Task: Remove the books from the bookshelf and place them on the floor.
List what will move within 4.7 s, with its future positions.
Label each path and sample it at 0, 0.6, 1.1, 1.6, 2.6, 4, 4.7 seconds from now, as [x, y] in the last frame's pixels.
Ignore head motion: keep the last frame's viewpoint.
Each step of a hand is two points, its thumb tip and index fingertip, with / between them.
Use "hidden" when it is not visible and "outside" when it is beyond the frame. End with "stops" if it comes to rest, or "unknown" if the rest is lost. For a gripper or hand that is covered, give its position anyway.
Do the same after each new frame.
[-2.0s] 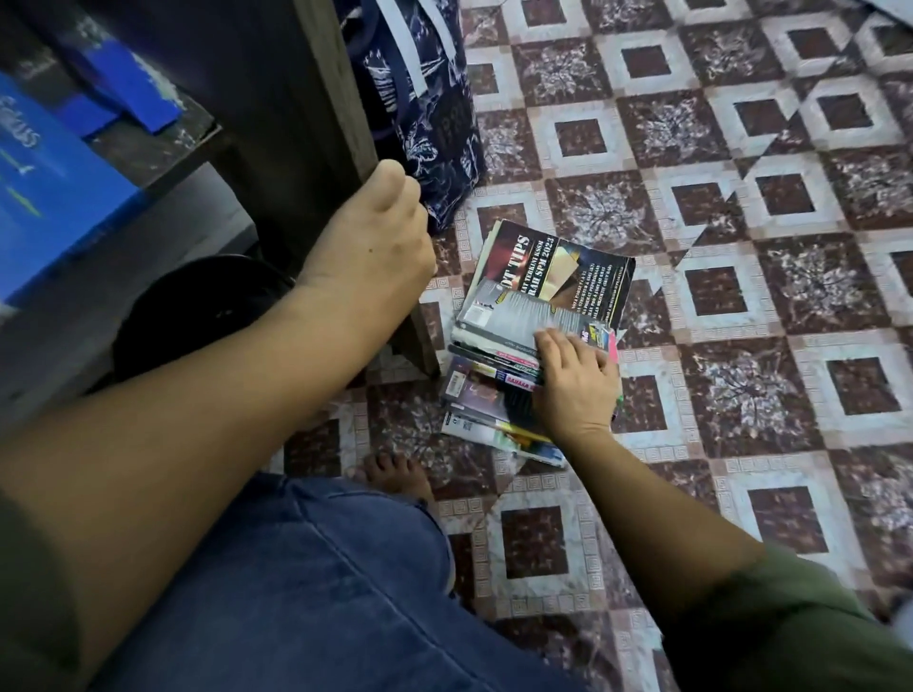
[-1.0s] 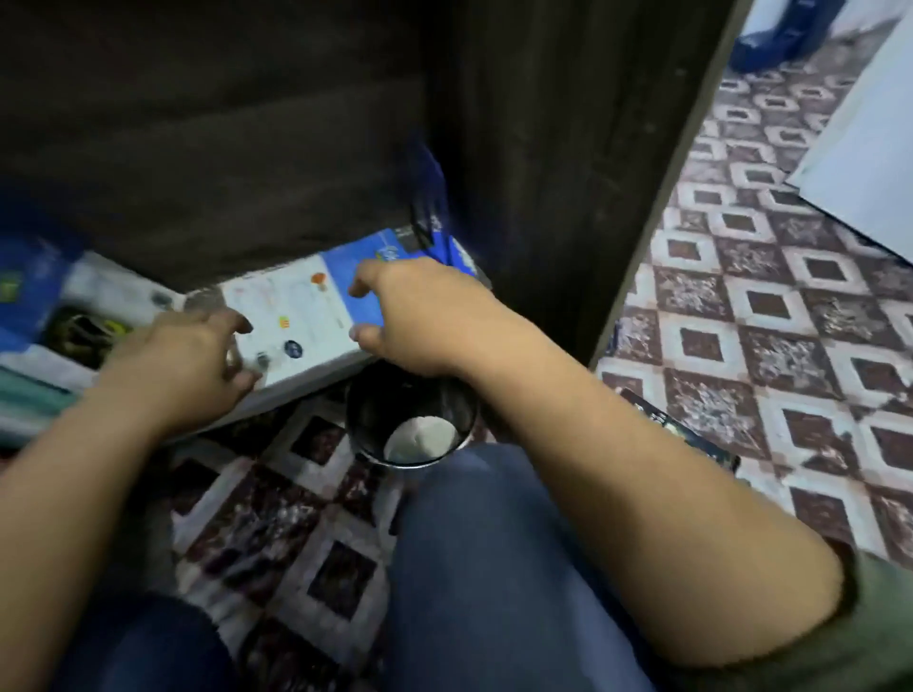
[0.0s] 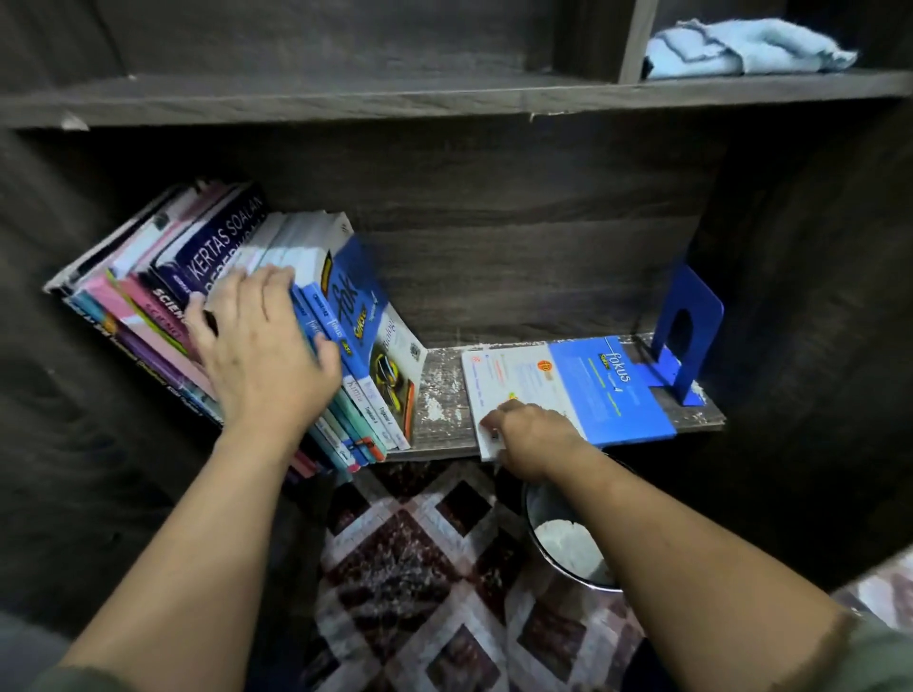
stack of blue and white textbooks: [364, 335] [348, 342] [409, 331] [509, 366] [523, 377] [562, 381] [569, 375]
left hand: [319, 333]/[280, 277] [261, 336]/[247, 281] [266, 356]/[250, 282] [324, 360]/[251, 281] [344, 369]/[286, 287] [331, 367]/[279, 282] [345, 378]/[292, 286]
right hand: [501, 448]/[484, 419] [342, 302]/[284, 256] [431, 287]/[390, 269] [603, 376]/[594, 363] [463, 433]/[414, 411] [512, 440]/[488, 399] [582, 440]/[565, 402]

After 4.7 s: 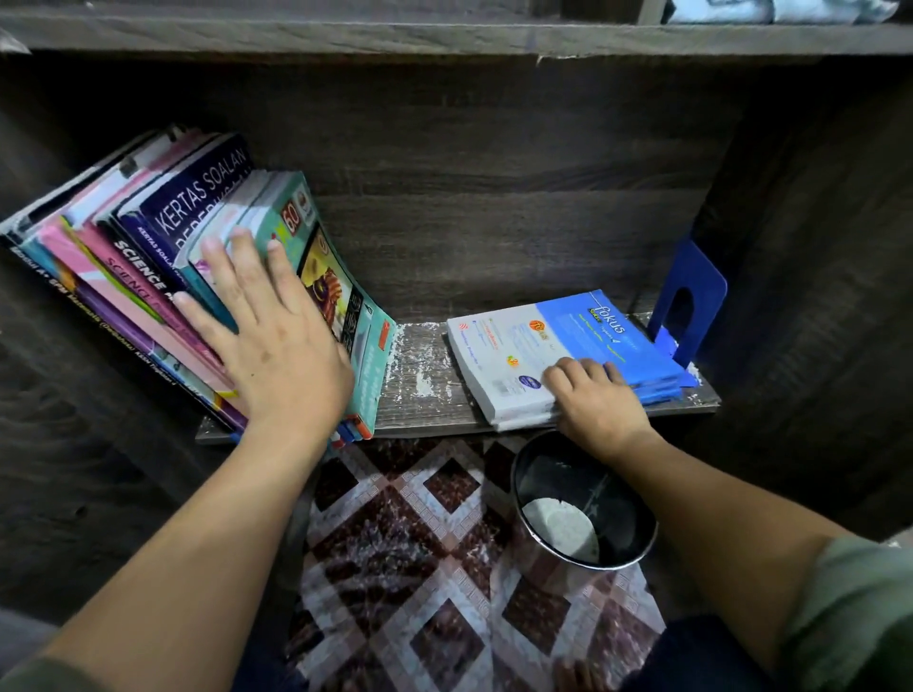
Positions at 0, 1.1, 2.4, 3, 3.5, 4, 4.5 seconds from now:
stack of blue and white textbooks: [564, 354] [513, 311] outside outside [883, 629] [889, 656] [889, 656]
left hand: [327, 350]/[269, 247] [439, 315]/[454, 267] [876, 617]/[910, 605] [840, 566]/[821, 570] unknown
right hand: [575, 420]/[558, 380] [580, 275]/[553, 243] outside outside [884, 686]/[879, 654] [884, 669]/[864, 644] [639, 454]/[629, 425]

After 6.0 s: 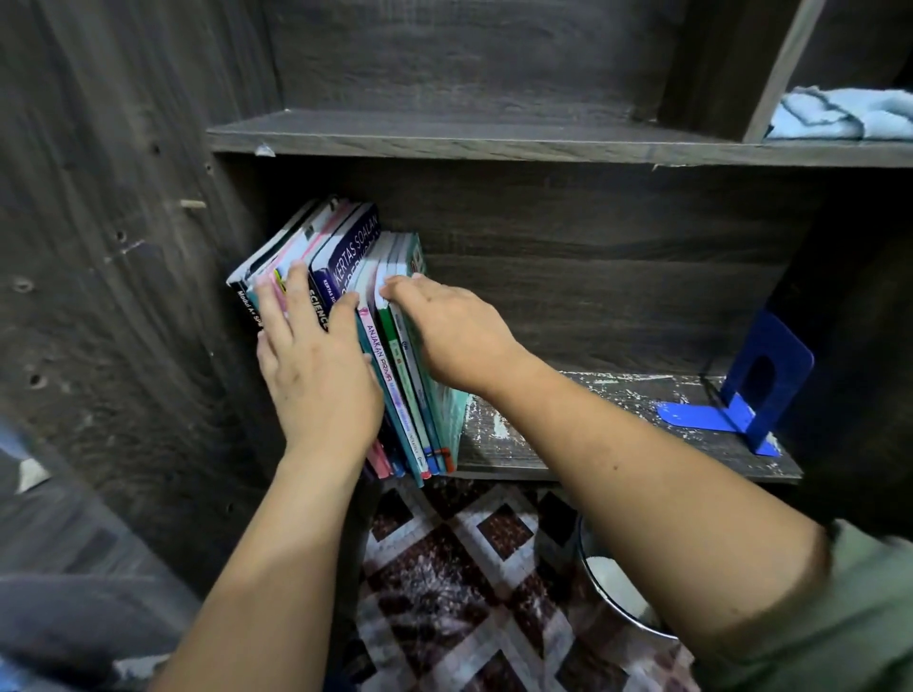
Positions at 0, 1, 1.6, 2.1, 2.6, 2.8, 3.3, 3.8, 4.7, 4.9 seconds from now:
stack of green workbooks: [421, 364] [447, 355] [592, 339] outside outside outside outside outside outside outside
stack of books with pink Science cover: [342, 278] [342, 278] [342, 278] [342, 278] [342, 278] [342, 278] [342, 278] [342, 278] [342, 278] [403, 344]
left hand: [355, 364]/[346, 299] [356, 362]/[353, 299] [602, 451]/[514, 375] [791, 431]/[853, 403] outside outside outside outside [449, 353]/[427, 319] [401, 347]/[347, 281]
right hand: [414, 320]/[391, 289] [477, 370]/[455, 344] [585, 286]/[580, 288] [862, 503]/[847, 441] outside outside outside outside [576, 459]/[566, 435] [559, 473]/[546, 439]

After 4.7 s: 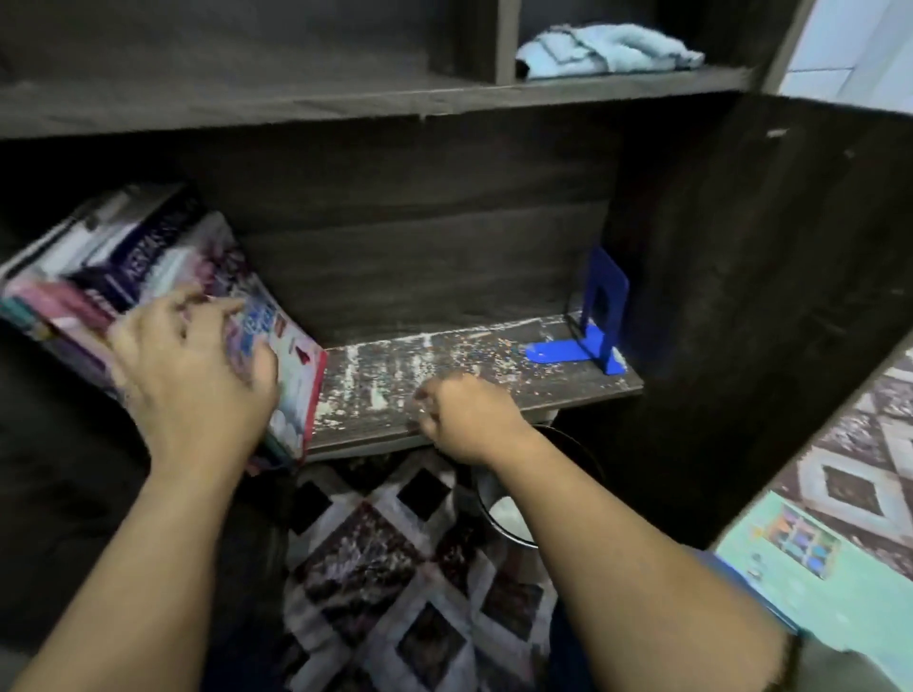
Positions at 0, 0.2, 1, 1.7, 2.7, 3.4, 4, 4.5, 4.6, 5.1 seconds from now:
stack of workbooks with black SPM cover: [64, 300] [33, 277] [50, 282] [50, 295] [309, 344] [372, 371] [372, 371] [370, 370] [371, 369] [377, 365]
stack of books with pink Science cover: [235, 321] [227, 336] [230, 330] [217, 333] [372, 351] [366, 447] [400, 445] [398, 442] stops
left hand: [258, 337]/[230, 306] [210, 340]/[119, 280] [220, 347]/[102, 273] [236, 338]/[61, 272] [378, 388]/[306, 332] [437, 476]/[427, 396] [359, 466]/[376, 371] [384, 463]/[375, 375] [371, 449]/[366, 373] [364, 438]/[362, 377]
right hand: [424, 415]/[419, 394] [425, 430]/[413, 401] [422, 485]/[415, 413] [414, 483]/[413, 410] [395, 320]/[353, 249] [487, 439]/[469, 375] [465, 448]/[451, 365] [433, 452]/[435, 369] [426, 435]/[433, 368] [420, 419]/[427, 366]

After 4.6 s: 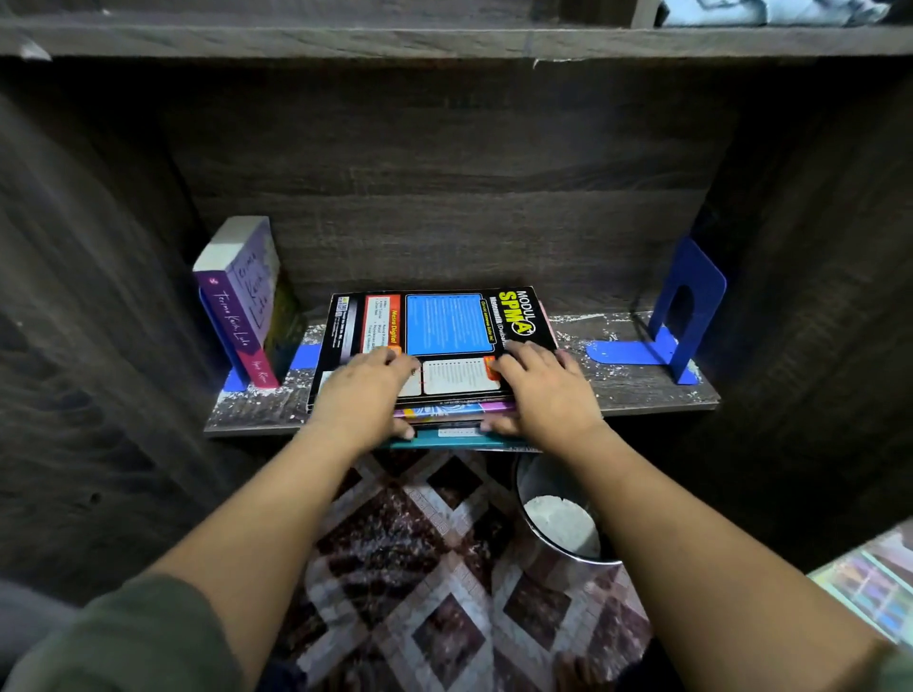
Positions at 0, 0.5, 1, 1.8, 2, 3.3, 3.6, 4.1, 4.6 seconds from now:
stack of workbooks with black SPM cover: [432, 350] [439, 345] [439, 342] [441, 344] [443, 343] [613, 326] outside outside outside
left hand: [418, 434]/[420, 353] [413, 422]/[415, 357] [402, 404]/[412, 347] [407, 425]/[423, 352] [405, 412]/[424, 347] [536, 320]/[574, 282] outside outside [804, 548]/[817, 562]
right hand: [478, 427]/[491, 355] [474, 408]/[484, 352] [477, 398]/[482, 345] [479, 400]/[481, 347] [466, 414]/[471, 349] [609, 366]/[643, 303] outside outside outside

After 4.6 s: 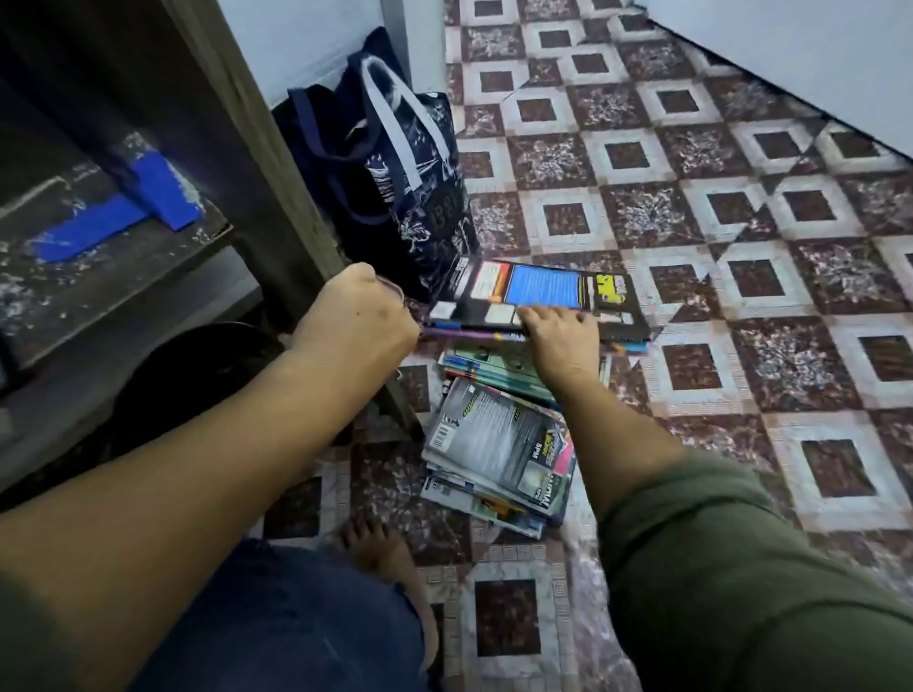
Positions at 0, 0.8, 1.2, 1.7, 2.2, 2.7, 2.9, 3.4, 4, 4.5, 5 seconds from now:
stack of workbooks with black SPM cover: [539, 302] [262, 399] stops
left hand: [315, 366]/[328, 374] outside outside outside outside outside outside outside outside outside outside
right hand: [540, 338]/[523, 302] [156, 431]/[154, 373] outside outside outside outside outside outside outside outside outside

